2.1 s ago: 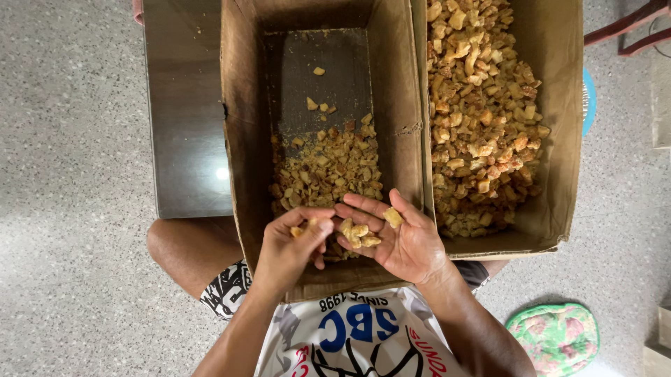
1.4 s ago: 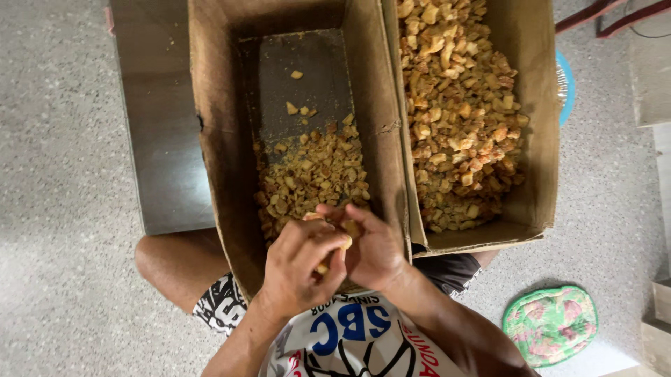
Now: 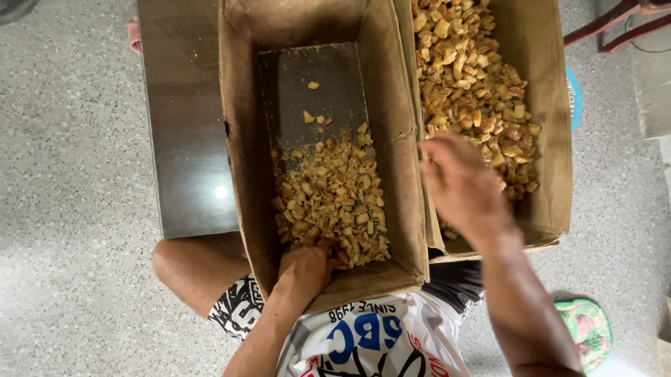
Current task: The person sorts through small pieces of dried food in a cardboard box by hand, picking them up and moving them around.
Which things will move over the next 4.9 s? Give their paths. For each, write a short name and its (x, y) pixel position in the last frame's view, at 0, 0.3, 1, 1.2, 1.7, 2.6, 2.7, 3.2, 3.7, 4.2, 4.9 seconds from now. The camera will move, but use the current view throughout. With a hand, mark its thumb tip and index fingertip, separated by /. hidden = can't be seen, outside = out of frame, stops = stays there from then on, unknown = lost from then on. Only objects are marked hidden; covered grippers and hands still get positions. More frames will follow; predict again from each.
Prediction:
handful of golden dried food pieces: hidden hidden hidden hidden hidden hidden hidden hidden (340, 241) (355, 250) (352, 229)
left hand: (334, 262)/(320, 251) (333, 257)/(325, 248) (323, 253)/(323, 254) (329, 253)/(323, 254) (325, 251)/(323, 255) (330, 264)/(325, 266) (331, 262)/(324, 264) (331, 277)/(321, 282) (298, 216)/(315, 212) (312, 223)/(330, 210) (308, 226)/(325, 202)
right hand: (419, 169)/(423, 148) (334, 150)/(341, 136) (322, 176)/(316, 180) (328, 169)/(319, 184) (341, 166)/(350, 190) (288, 227)/(278, 186) (292, 228)/(279, 193) (301, 248)/(290, 231) (332, 216)/(321, 225) (377, 212)/(340, 213) (394, 199)/(364, 198)

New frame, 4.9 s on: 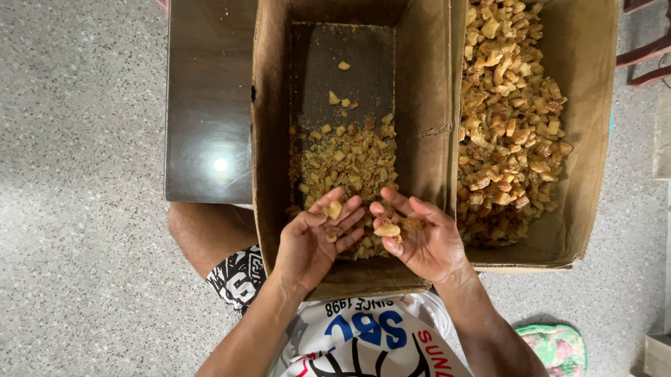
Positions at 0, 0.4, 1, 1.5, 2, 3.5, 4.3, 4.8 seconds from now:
handful of golden dried food pieces: (367, 223) (367, 222) (444, 202) hidden hidden hidden hidden hidden
handful of golden dried food pieces: hidden hidden hidden hidden hidden (350, 220) (373, 220) (367, 225)
left hand: (322, 213)/(342, 191) (316, 208)/(344, 185) (307, 201)/(330, 201) (315, 204)/(317, 191) (314, 206)/(315, 194) (324, 203)/(352, 194) (325, 208)/(347, 188) (329, 212)/(358, 198)
right hand: (415, 198)/(384, 192) (408, 198)/(381, 194) (451, 197)/(453, 185) (375, 238)/(366, 236) (364, 190)/(339, 179) (378, 220)/(347, 197) (404, 204)/(376, 195) (399, 210)/(367, 203)

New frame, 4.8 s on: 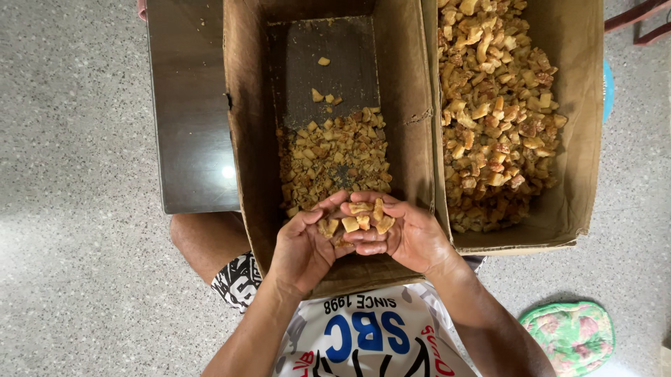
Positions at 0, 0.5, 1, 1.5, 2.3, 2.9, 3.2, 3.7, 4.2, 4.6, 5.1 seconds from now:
handful of golden dried food pieces: (356, 220) (362, 219) (353, 216) (466, 188) hidden hidden hidden hidden hidden hidden hidden
left hand: (317, 211)/(346, 193) (330, 219)/(340, 198) (328, 223)/(337, 195) (302, 209)/(318, 197) (330, 222)/(316, 209) (316, 202)/(335, 195) (297, 204)/(328, 196) (298, 203)/(333, 194) (309, 210)/(334, 196) (306, 207)/(335, 198) (302, 206)/(331, 199)
right hand: (388, 203)/(355, 197) (400, 192)/(373, 193) (388, 197)/(368, 205) (481, 172)/(465, 172) (333, 231)/(332, 203) (387, 189)/(357, 195) (410, 188)/(377, 189) (413, 191)/(371, 192) (408, 193)/(366, 193) (413, 193)/(371, 194) (413, 195)/(364, 196)

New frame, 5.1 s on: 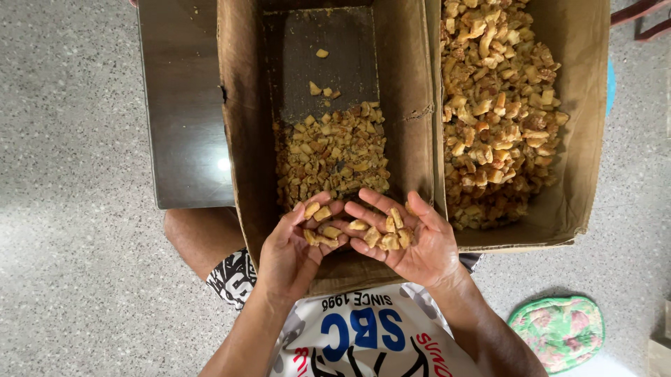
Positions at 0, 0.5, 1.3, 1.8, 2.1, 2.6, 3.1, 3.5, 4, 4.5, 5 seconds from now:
handful of golden dried food pieces: (359, 229) (372, 226) hidden hidden hidden hidden hidden hidden hidden hidden hidden
handful of golden dried food pieces: hidden hidden hidden (341, 160) (355, 207) (354, 218) (357, 222) (342, 233) (322, 237) (315, 240) (313, 237)
left hand: (299, 204)/(329, 197) (365, 252)/(375, 248) (336, 242)/(327, 225) (320, 209)/(328, 201) (312, 199)/(333, 193) (321, 217)/(333, 189) (317, 212)/(334, 193) (319, 206)/(344, 203) (316, 209)/(329, 214) (308, 210)/(321, 212) (303, 211)/(318, 209)
right hand: (414, 193)/(363, 195) (379, 192)/(356, 203) (335, 137)/(345, 111) (328, 174)/(335, 160) (368, 171)/(340, 190) (380, 202)/(366, 177) (396, 190)/(359, 190) (362, 219)/(337, 216) (348, 128)/(340, 121) (306, 90)/(313, 87) (295, 120)/(291, 112)

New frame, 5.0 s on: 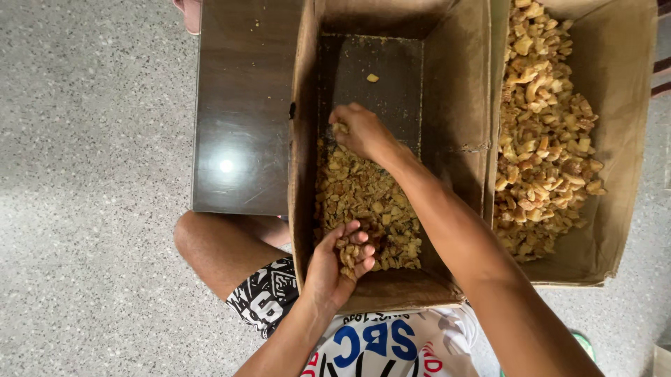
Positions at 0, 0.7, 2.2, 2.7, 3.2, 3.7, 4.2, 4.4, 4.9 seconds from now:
handful of golden dried food pieces: (349, 252) (416, 247) hidden hidden hidden hidden hidden hidden hidden
handful of golden dried food pieces: hidden hidden hidden (385, 260) (411, 238) stops
left hand: (341, 225)/(357, 225) (413, 259)/(423, 246) (333, 256)/(327, 243) (366, 264)/(356, 258) (404, 292)/(387, 284) (365, 223)/(383, 223) (382, 243)/(374, 229) (410, 262)/(397, 232) (405, 246)/(402, 228)
right hand: (337, 134)/(333, 126) (421, 208)/(402, 221) (380, 264)/(355, 229) (372, 245)/(361, 245) (429, 217)/(399, 209) (434, 211)/(412, 207) (432, 214)/(408, 207) (428, 216)/(404, 210) (430, 211)/(410, 210)

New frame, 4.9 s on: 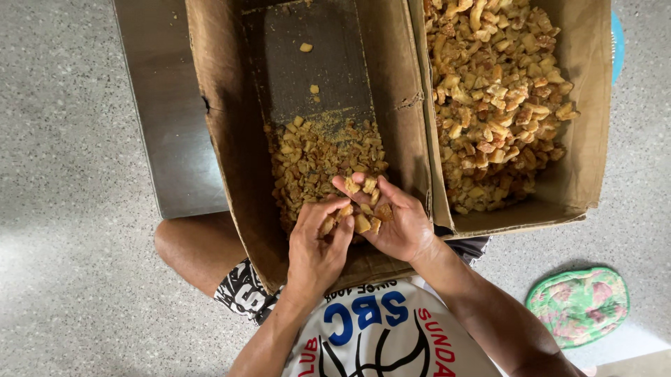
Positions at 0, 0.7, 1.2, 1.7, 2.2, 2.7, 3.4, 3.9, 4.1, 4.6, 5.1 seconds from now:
handful of golden dried food pieces: hidden hidden hidden hidden hidden (331, 210) (357, 208) stops
left hand: (352, 218)/(346, 200) (362, 212)/(354, 210) (326, 221)/(333, 216) (278, 150)/(270, 127) (325, 228)/(316, 215) (311, 190)/(328, 190) (305, 196)/(312, 191) (301, 207)/(308, 198) (308, 209)/(322, 185) (299, 205)/(329, 178) (302, 203)/(322, 180)
right hand: (383, 176)/(358, 180) (379, 175)/(348, 182) (374, 185)/(355, 190) (472, 129)/(484, 112) (337, 221)/(355, 202) (344, 196)/(338, 188) (392, 172)/(358, 173) (402, 186)/(359, 174) (400, 188)/(363, 176) (395, 181)/(364, 192) (394, 181)/(365, 180)

